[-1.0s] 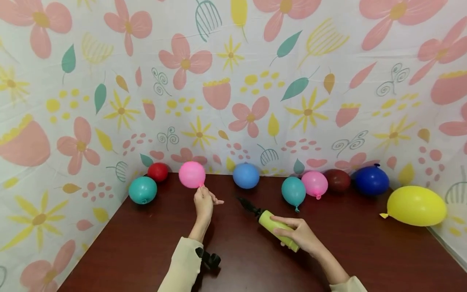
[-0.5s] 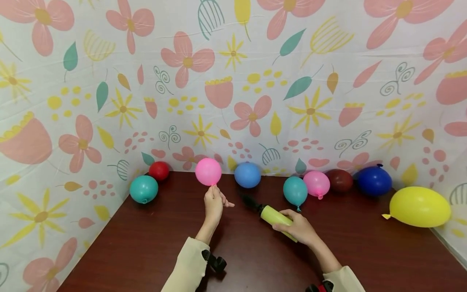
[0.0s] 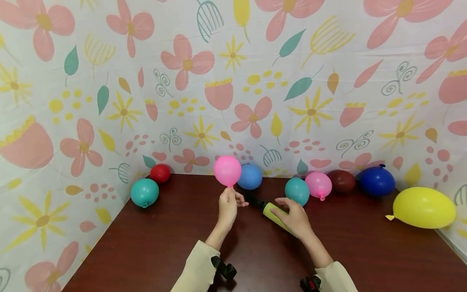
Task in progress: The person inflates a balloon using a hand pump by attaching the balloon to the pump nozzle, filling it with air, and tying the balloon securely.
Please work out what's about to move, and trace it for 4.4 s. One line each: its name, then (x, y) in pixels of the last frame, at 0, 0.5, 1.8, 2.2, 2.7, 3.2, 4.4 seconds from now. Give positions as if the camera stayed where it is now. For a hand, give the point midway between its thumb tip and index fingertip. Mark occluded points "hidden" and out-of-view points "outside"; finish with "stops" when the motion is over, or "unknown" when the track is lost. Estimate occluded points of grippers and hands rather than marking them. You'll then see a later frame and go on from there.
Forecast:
pink balloon: (228, 170) (245, 166) (242, 164) (241, 166) (242, 168) (236, 163) (263, 206)
yellow-green hand pump with black nozzle: (275, 214) (300, 221) stops
left hand: (245, 192) (260, 191) (265, 185) (269, 183) (269, 182) (259, 182) (267, 192)
right hand: (279, 207) (258, 194) (265, 188) (264, 185) (270, 188) (278, 185) (274, 187)

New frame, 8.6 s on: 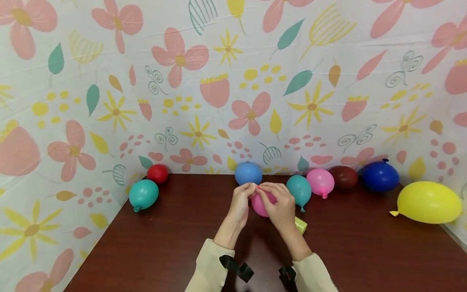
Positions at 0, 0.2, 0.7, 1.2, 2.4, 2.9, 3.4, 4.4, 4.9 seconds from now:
pink balloon: (263, 202) (262, 199) (262, 207) (264, 202) (261, 200) (260, 199) (261, 206) (260, 218) (259, 213)
left hand: (264, 188) (263, 189) (267, 189) (262, 189) (264, 192) (266, 189) (274, 189) (276, 203) (275, 196)
right hand: (265, 188) (265, 188) (268, 191) (265, 189) (263, 192) (270, 189) (274, 187) (298, 184) (277, 188)

